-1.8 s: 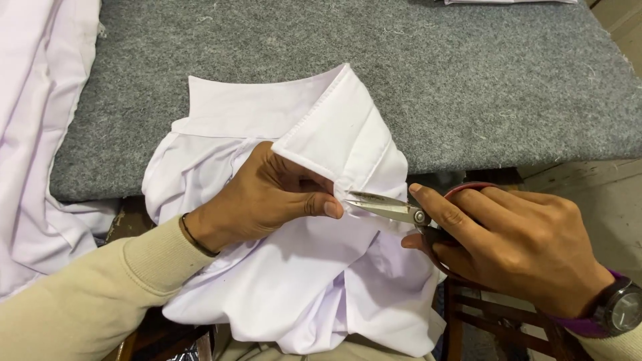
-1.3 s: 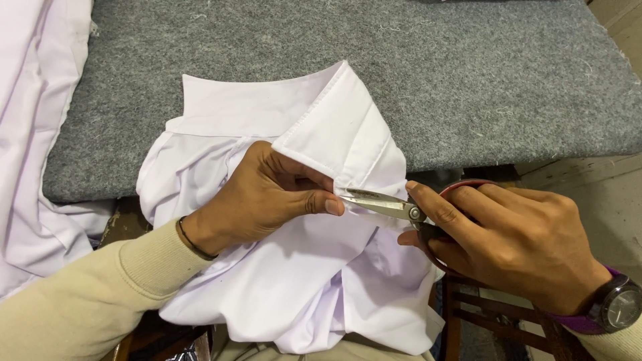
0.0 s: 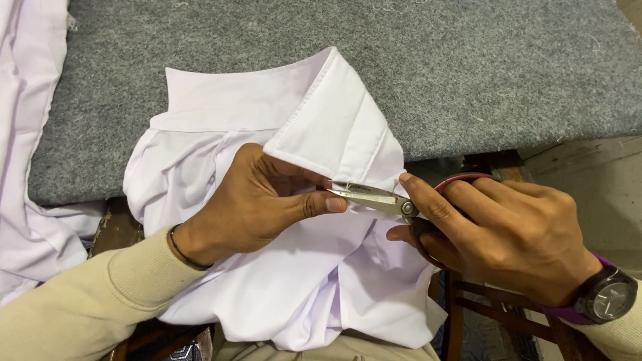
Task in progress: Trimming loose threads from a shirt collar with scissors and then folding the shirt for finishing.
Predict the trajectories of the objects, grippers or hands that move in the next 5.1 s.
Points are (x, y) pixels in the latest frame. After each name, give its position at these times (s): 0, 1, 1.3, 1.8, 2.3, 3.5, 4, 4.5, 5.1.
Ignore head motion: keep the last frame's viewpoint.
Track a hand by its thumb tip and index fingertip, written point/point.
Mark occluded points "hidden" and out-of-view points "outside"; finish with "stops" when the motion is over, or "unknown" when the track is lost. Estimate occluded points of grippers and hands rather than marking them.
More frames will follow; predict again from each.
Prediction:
white collared shirt: (291, 236) (294, 233) (294, 235) (309, 227) (302, 220) (304, 213) (306, 213) (309, 207) (318, 228)
red-handled scissors: (410, 209) (408, 206) (409, 208) (436, 185) (401, 181) (375, 181) (382, 181) (433, 153) (402, 197)
left hand: (343, 209)/(337, 197) (344, 205)/(345, 190) (341, 198)/(342, 183) (325, 178)/(327, 150) (310, 151)/(315, 146) (312, 153)/(321, 160) (307, 144)/(313, 154) (105, 181)/(91, 220) (350, 186)/(336, 191)
right hand: (396, 224)/(405, 177) (400, 224)/(406, 177) (395, 231)/(403, 181) (408, 215)/(429, 165) (393, 200)/(404, 163) (383, 196)/(383, 158) (383, 191)/(389, 155) (412, 191)/(431, 140) (385, 228)/(394, 176)

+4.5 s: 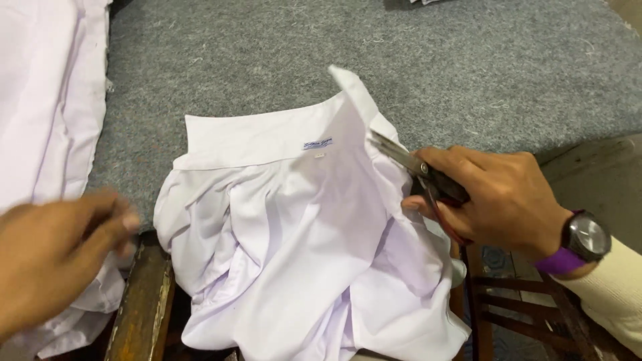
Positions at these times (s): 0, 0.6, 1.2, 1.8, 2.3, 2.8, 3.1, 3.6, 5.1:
white collared shirt: (311, 229) (320, 248) (316, 257) (311, 266) (311, 261) (308, 262) (307, 259) stops
red-handled scissors: (423, 170) (396, 214) (414, 208) (412, 215) (410, 213) (407, 220) (408, 226) (405, 245) (402, 238)
left hand: (136, 217)/(124, 252) (342, 208)/(330, 213) (316, 221)/(314, 213) (312, 228)/(312, 216) (309, 223)/(312, 213) (310, 221)/(315, 206) (312, 221)/(314, 209) (320, 227)/(321, 207) (314, 216)/(314, 194)
right hand: (407, 208)/(420, 159) (382, 245)/(387, 195) (406, 221)/(400, 180) (416, 235)/(397, 182) (407, 230)/(396, 182) (408, 239)/(396, 189) (416, 240)/(401, 197) (416, 288)/(400, 228) (412, 286)/(386, 219)

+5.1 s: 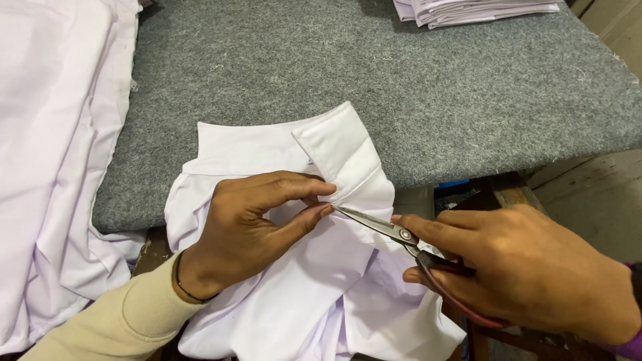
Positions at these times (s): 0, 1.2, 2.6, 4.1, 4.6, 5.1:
white collared shirt: (317, 251) (328, 246) (326, 241) (323, 246) (324, 233) (318, 229)
red-handled scissors: (407, 238) (401, 230) (412, 220) (481, 86) stops
left hand: (328, 210)/(330, 188) (342, 212)/(348, 187) (332, 206)/(330, 176) (333, 202)/(336, 182) (339, 251)/(362, 168) (214, 159)/(194, 159)
right hand: (416, 284)/(393, 219) (416, 270)/(402, 206) (424, 264)/(413, 206) (489, 115)/(483, 78) (360, 197)/(367, 148) (431, 102)/(420, 122)

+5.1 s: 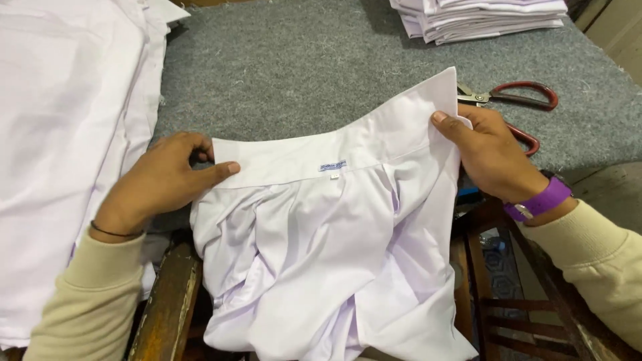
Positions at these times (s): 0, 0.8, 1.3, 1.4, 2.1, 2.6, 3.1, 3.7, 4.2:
white collared shirt: (329, 233) (337, 216) (339, 221) (338, 222) stops
left hand: (235, 167)/(216, 167) (234, 117)/(225, 108) (246, 133)/(228, 133) stops
right hand: (435, 115)/(426, 133) (435, 122)/(432, 111) (428, 119)/(437, 116) (428, 121)/(434, 115) (430, 119)/(446, 120) stops

